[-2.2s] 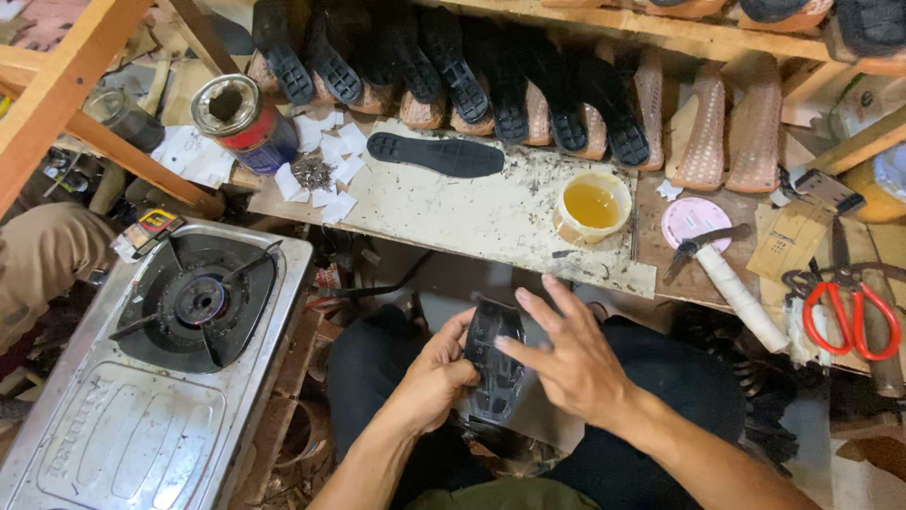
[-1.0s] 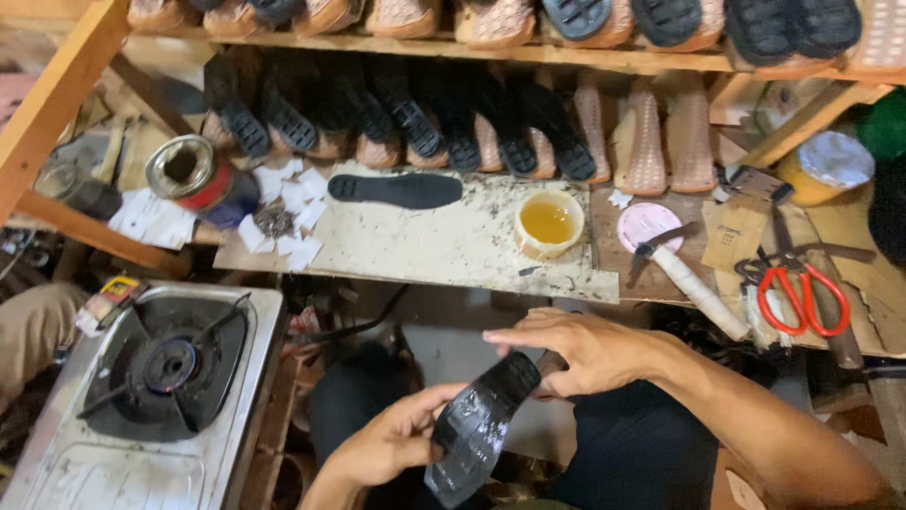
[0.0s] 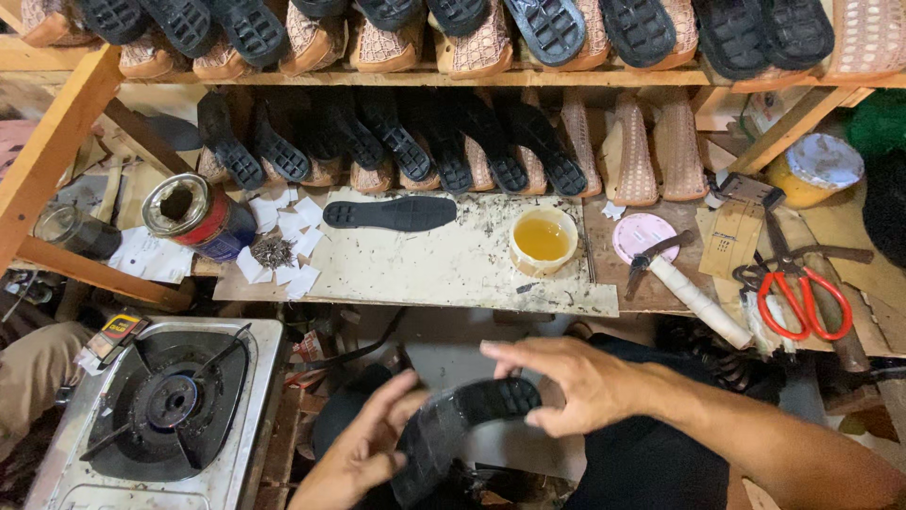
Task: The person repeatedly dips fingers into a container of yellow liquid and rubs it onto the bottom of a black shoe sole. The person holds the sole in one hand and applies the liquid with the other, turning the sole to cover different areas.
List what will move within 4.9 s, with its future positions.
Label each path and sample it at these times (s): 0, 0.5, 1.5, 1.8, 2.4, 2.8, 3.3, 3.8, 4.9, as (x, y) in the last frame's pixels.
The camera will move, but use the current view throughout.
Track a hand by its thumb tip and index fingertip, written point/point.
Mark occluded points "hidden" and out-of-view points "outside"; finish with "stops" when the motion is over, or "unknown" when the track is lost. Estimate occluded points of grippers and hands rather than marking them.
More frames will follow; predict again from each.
black rubber shoe sole: (456, 422) (579, 120) (602, 158) stops
black rubber shoe sole: (391, 214) (391, 214) (393, 213) (392, 219) (361, 342) (387, 419) (446, 420) (462, 427) (467, 424)
left hand: (395, 464)/(409, 376) (339, 408)/(309, 373) (410, 233)/(403, 192) (399, 231)/(390, 199) (356, 356)/(360, 318) (396, 412)/(396, 387) (441, 397)/(449, 372) (453, 412)/(462, 379) (467, 420)/(463, 366)
right hand: (532, 420)/(483, 344) (557, 114)/(600, 59) (599, 333)/(600, 297) (603, 413)/(603, 368) (560, 348)/(553, 308) (524, 280)/(532, 240) (513, 393)/(486, 365) (521, 381)/(476, 371) (501, 396)/(471, 359)

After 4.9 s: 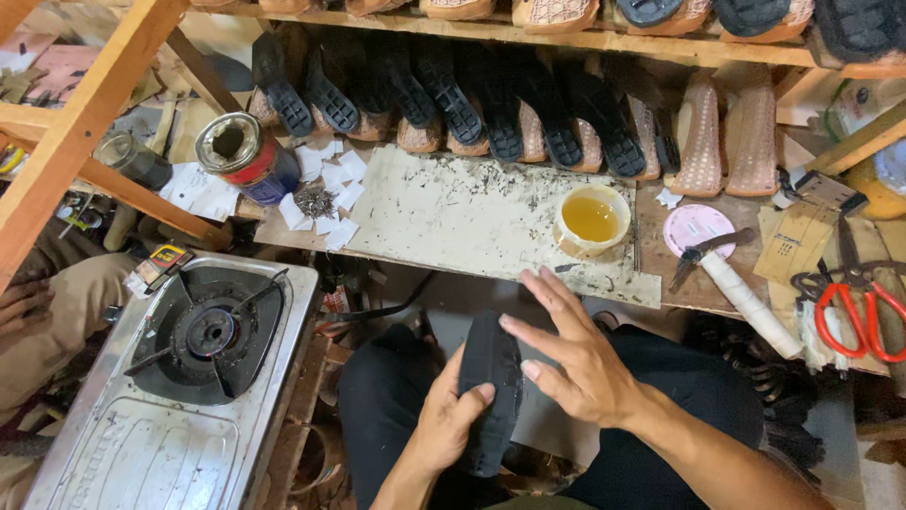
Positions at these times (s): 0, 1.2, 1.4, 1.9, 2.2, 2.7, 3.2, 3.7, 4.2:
black rubber shoe sole: (488, 394) (464, 391) (469, 395) (499, 392) (502, 393) (500, 395) (465, 349) (460, 366) (489, 372)
left hand: (488, 390)/(489, 338) (464, 380)/(469, 351) (473, 389)/(475, 353) (506, 393)/(509, 357) (509, 399)/(511, 357) (497, 413)/(502, 352) (460, 366)/(465, 339) (458, 382)/(469, 351) (483, 387)/(498, 343)
right hand: (527, 372)/(501, 331) (548, 249)/(561, 220) (563, 241)/(580, 218) (503, 391)/(484, 343) (510, 390)/(487, 357) (522, 381)/(502, 353) (507, 403)/(498, 330) (569, 253)/(582, 220) (544, 355)/(497, 337)

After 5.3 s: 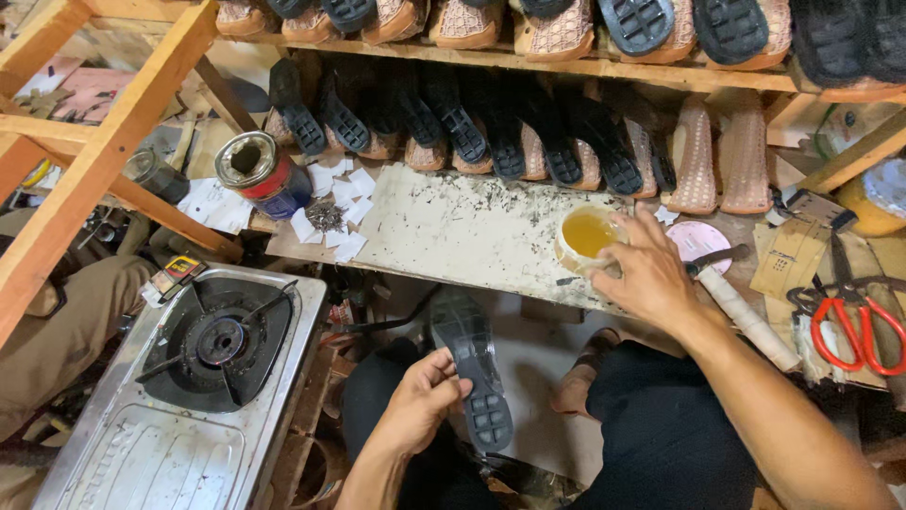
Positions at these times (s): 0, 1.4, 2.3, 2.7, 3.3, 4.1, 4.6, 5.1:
black rubber shoe sole: (470, 371) (489, 353) (467, 314) (485, 379) (503, 365) (516, 374) (507, 372) (500, 365)
left hand: (471, 382)/(480, 351) (483, 361)/(491, 329) (484, 348)/(474, 319) (397, 373)/(447, 360) (488, 391)/(500, 351) (503, 389)/(518, 342) (496, 384)/(506, 341) (486, 386)/(498, 340)
right hand: (588, 274)/(597, 259) (543, 370)/(515, 345) (525, 369)/(522, 322) (564, 342)/(559, 266) (566, 264)/(583, 228) (568, 327)/(538, 303) (561, 346)/(529, 337) (575, 257)/(594, 242)

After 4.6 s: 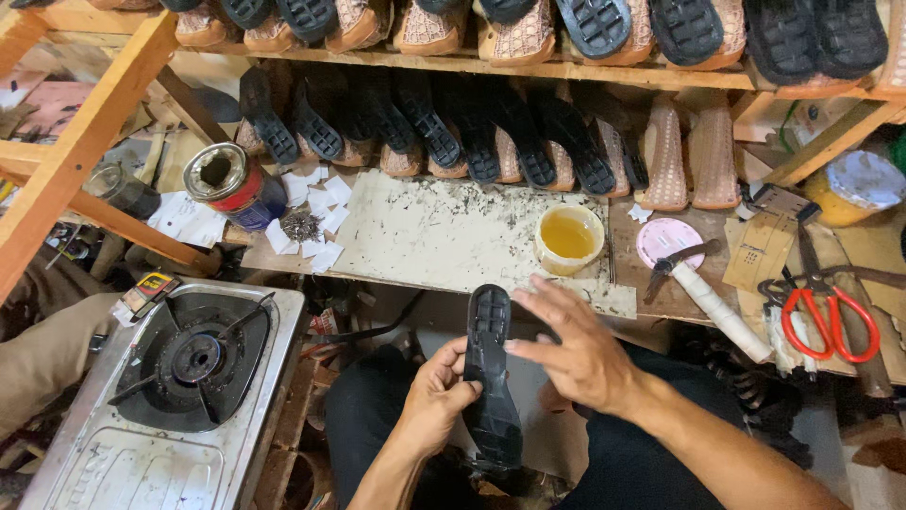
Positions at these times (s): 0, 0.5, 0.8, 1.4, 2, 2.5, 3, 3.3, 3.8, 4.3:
black rubber shoe sole: (490, 375) (483, 369) (499, 371) (475, 367) (470, 377) (487, 382) (488, 367) (483, 381) (483, 371) (475, 370)
left hand: (479, 388)/(488, 344) (470, 390)/(480, 344) (487, 393)/(499, 344) (463, 385)/(474, 340) (455, 392)/(468, 348) (472, 398)/(487, 347) (472, 407)/(487, 344) (467, 405)/(481, 342) (470, 407)/(489, 344) (462, 393)/(476, 332)
right hand: (542, 347)/(510, 340) (553, 258)/(571, 242) (544, 341)/(520, 311) (543, 314)/(522, 307) (551, 299)/(554, 297) (537, 373)/(491, 363) (524, 384)/(506, 346) (536, 377)/(495, 365) (533, 367)/(499, 373) (533, 371)/(491, 383)

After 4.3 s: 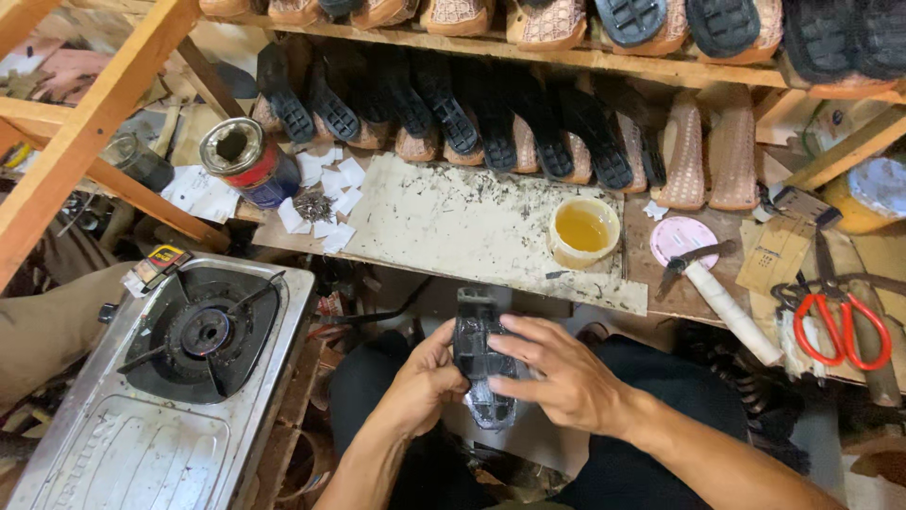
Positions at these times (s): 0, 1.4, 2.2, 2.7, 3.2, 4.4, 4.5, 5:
black rubber shoe sole: (483, 357) (492, 405) (703, 134) (722, 161) stops
pink woven shoe on a last: outside outside outside outside outside (682, 317) (590, 357) (531, 402)
left hand: (467, 380)/(483, 320) (441, 440)/(483, 408) (398, 346)/(390, 308) (411, 339)/(402, 307) (431, 337)/(419, 300) (517, 327)/(532, 297) (522, 319)/(549, 298) (503, 361)/(519, 323)
right hand: (539, 362)/(497, 372) (558, 394)/(492, 338) (699, 189)/(746, 123) (658, 266)/(690, 223) outside (685, 427)/(744, 405) (616, 446)/(663, 434) (533, 379)/(560, 306)

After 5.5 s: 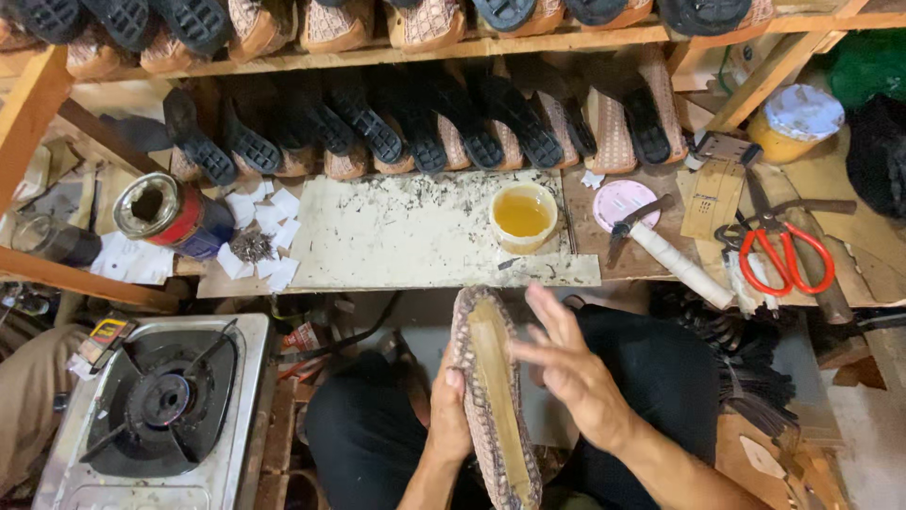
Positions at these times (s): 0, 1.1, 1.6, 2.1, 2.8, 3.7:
pink woven shoe on a last: (494, 397) (471, 382) (497, 325) (872, 91) outside outside
left hand: (449, 368)/(478, 325) (429, 373)/(426, 316) (456, 325)/(433, 274) (501, 366)/(512, 370) (452, 309)/(439, 268) (713, 425)/(712, 259)
right hand: (552, 372)/(510, 349) (538, 400)/(511, 337) (546, 403)/(579, 332) (859, 204)/outside (753, 231)/(700, 196) (662, 440)/(629, 301)

